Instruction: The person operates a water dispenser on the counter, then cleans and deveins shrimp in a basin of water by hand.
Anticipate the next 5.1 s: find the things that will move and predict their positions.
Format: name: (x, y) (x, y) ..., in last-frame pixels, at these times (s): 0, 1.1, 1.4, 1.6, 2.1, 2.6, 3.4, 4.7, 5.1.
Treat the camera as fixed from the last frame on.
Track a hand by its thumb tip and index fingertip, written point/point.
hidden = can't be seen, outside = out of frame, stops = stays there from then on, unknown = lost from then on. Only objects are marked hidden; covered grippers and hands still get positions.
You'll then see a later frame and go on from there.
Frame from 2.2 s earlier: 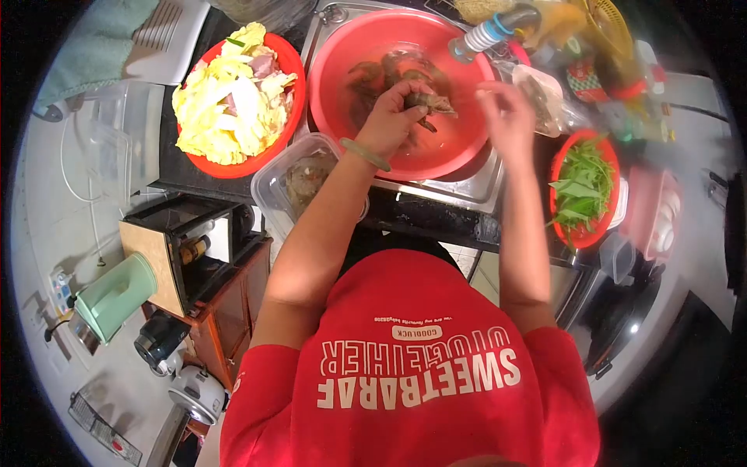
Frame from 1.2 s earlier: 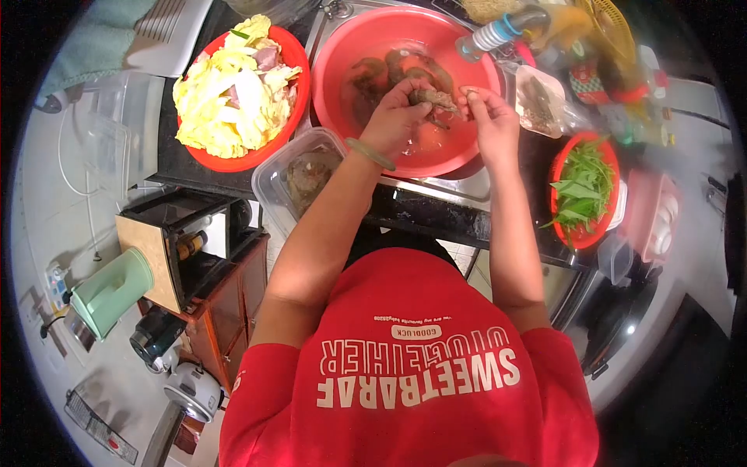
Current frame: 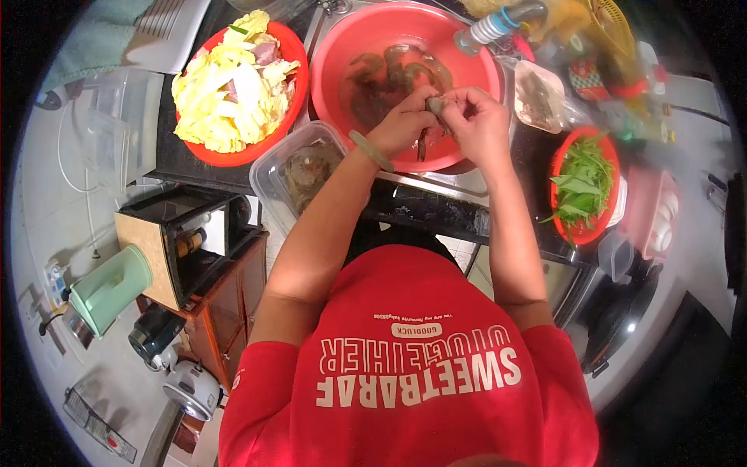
raw shrimp: (434, 106) (441, 121) (444, 120) (441, 117) (435, 112) (435, 116) (438, 121) (434, 112) (433, 113)
right hand: (446, 105)/(447, 103) (452, 111)/(446, 107) (457, 109)/(446, 104) (459, 111)/(453, 99) (451, 117)/(457, 110) (447, 121)/(454, 117) (447, 124)/(452, 116) (445, 115)/(449, 104) (456, 103)/(453, 101)

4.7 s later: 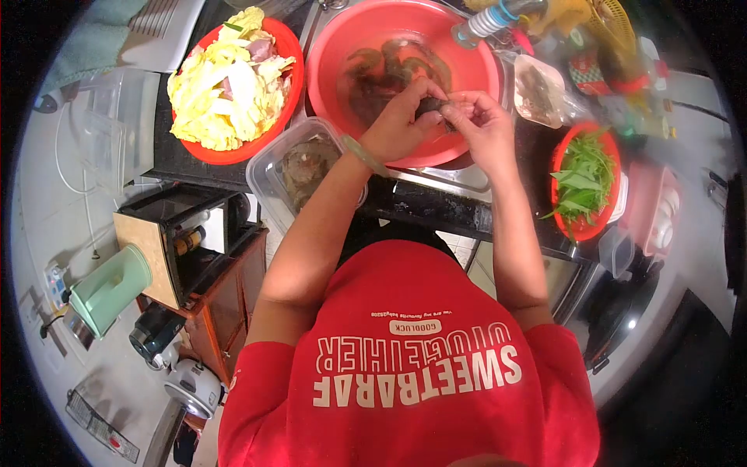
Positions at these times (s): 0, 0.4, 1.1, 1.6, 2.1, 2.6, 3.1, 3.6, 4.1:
raw shrimp: (432, 106) (431, 107) (310, 150) (318, 157) hidden hidden hidden hidden hidden
raw shrimp: hidden hidden hidden hidden (422, 106) (433, 101) (433, 104) (438, 108) (431, 99)
left hand: (440, 117)/(443, 99) (433, 114)/(437, 97) (329, 156)/(327, 137) (307, 168)/(304, 154) (350, 117)/(345, 101) (430, 113)/(425, 102) (423, 111)/(417, 96) (429, 113)/(425, 96) (430, 101)/(420, 90)
right hand: (444, 109)/(447, 98) (454, 97)/(451, 95) (434, 94)/(430, 96) (441, 97)/(438, 81) (411, 107)/(417, 107) (441, 92)/(438, 94) (434, 108)/(431, 103) (439, 101)/(428, 101) (434, 96)/(428, 93)

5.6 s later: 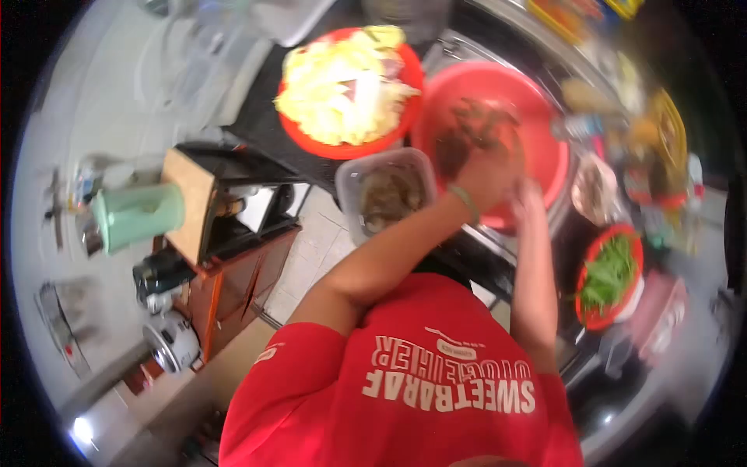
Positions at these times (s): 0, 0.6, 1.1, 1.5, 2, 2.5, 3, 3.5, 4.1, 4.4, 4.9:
raw shrimp: hidden (509, 161) (516, 169) (518, 173) (520, 171) (517, 166) (514, 167) (506, 164) (499, 159) (502, 159) (423, 185)
left hand: (508, 178)/(509, 169) (504, 170)/(501, 160) (511, 174)/(508, 167) (517, 178)/(522, 169) (517, 179)/(528, 173) (512, 173)/(519, 165) (510, 172)/(515, 163) (502, 171)/(509, 162) (497, 164)/(500, 154) (500, 166)/(500, 153) (428, 195)/(430, 176)
right hand: (515, 165)/(507, 161) (518, 157)/(510, 151) (528, 156)/(520, 153) (566, 158)/(559, 152) (593, 173)/(601, 165) (526, 176)/(526, 166) (536, 174)/(534, 169) (549, 173)/(546, 168) (607, 183)/(603, 179) (606, 194)/(611, 183) (558, 185)/(555, 180)

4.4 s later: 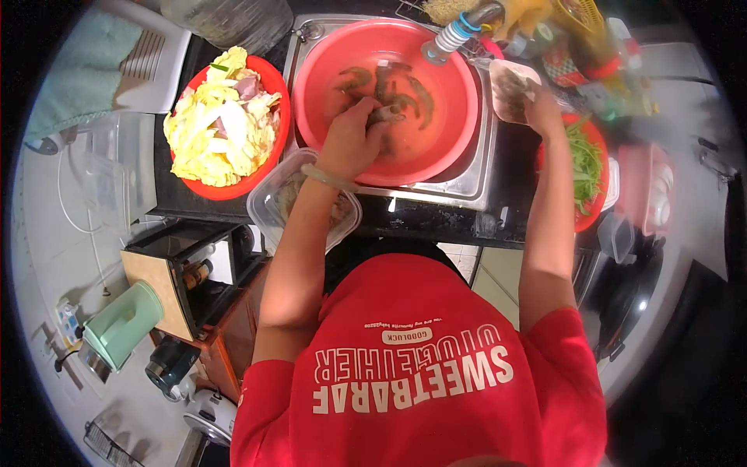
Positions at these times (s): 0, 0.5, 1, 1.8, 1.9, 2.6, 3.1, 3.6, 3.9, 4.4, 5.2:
raw shrimp: (384, 114) (311, 185) (315, 194) hidden hidden hidden hidden hidden hidden hidden hidden
raw shrimp: hidden hidden hidden (412, 120) (414, 119) (415, 123) (416, 111) (406, 104) (403, 104) (408, 108) (405, 112)
left hand: (385, 122)/(380, 109) (320, 191)/(314, 172) (314, 202)/(311, 178) (408, 129)/(409, 117) (410, 129)/(410, 119) (406, 120)/(406, 115) (407, 108)/(411, 103) (401, 105)/(406, 98) (404, 108)/(409, 100) (405, 109)/(409, 101) (404, 114)/(406, 107)
right hand: (529, 92)/(530, 79) (468, 107)/(464, 104) (381, 151)/(381, 137) (417, 124)/(415, 118) (416, 127)/(416, 118) (423, 113)/(415, 119) (435, 105)/(425, 100) (428, 105)/(423, 92) (419, 112)/(421, 105) stops

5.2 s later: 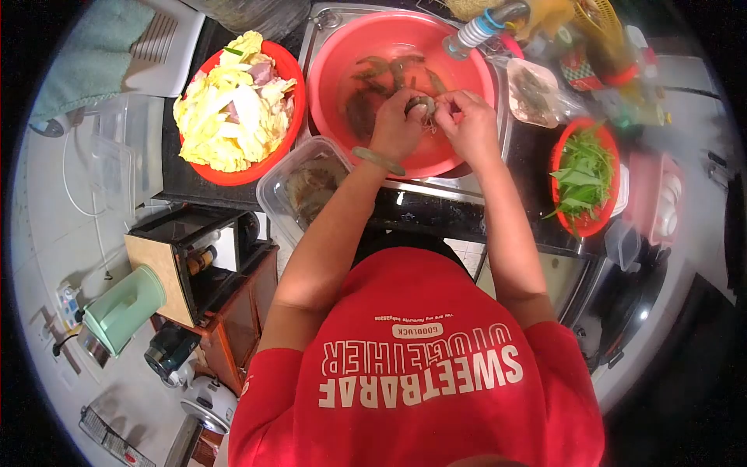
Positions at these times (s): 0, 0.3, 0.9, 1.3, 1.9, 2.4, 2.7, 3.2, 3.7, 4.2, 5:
raw shrimp: (424, 105) (425, 107) (425, 107) (426, 110) (421, 108) (419, 105) (416, 104) (422, 105) (431, 111) (422, 117) (320, 191)
left hand: (422, 107)/(424, 100) (422, 108)/(424, 100) (423, 108)/(424, 99) (420, 110)/(423, 104) (417, 107)/(421, 99) (417, 107)/(420, 101) (411, 106)/(413, 100) (415, 106)/(424, 96) (430, 111)/(436, 104) (417, 109)/(427, 101) (319, 200)/(320, 181)
right hand: (441, 107)/(443, 100) (448, 105)/(449, 99) (445, 113)/(444, 104) (449, 109)/(449, 103) (446, 108)/(442, 92) (432, 108)/(432, 102) (441, 98)/(441, 92) (529, 81)/(545, 77) (447, 111)/(445, 108) (440, 109)/(433, 106) (429, 107)/(433, 78)

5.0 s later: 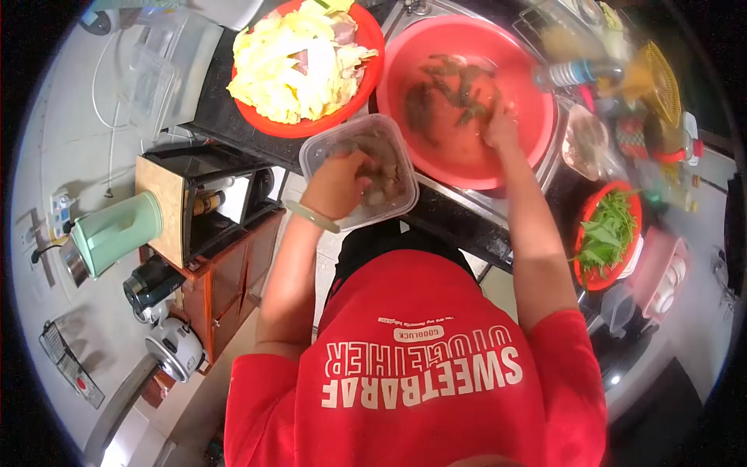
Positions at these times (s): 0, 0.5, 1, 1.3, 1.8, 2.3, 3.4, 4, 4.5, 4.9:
left hand: (365, 178)/(371, 160) (364, 176)/(361, 161) (464, 124)/(463, 107) (499, 125)/(482, 118) (485, 124)/(480, 118) (476, 130)/(476, 124) (480, 120)/(479, 117) stops
right hand: (486, 122)/(498, 96) (479, 130)/(481, 111) (486, 132)/(484, 113) (487, 131)/(494, 115) (504, 130)/(506, 109) (489, 132)/(491, 123) (486, 128)/(486, 118) (492, 118)/(486, 115) (500, 118)/(493, 118) (499, 119)/(490, 111)

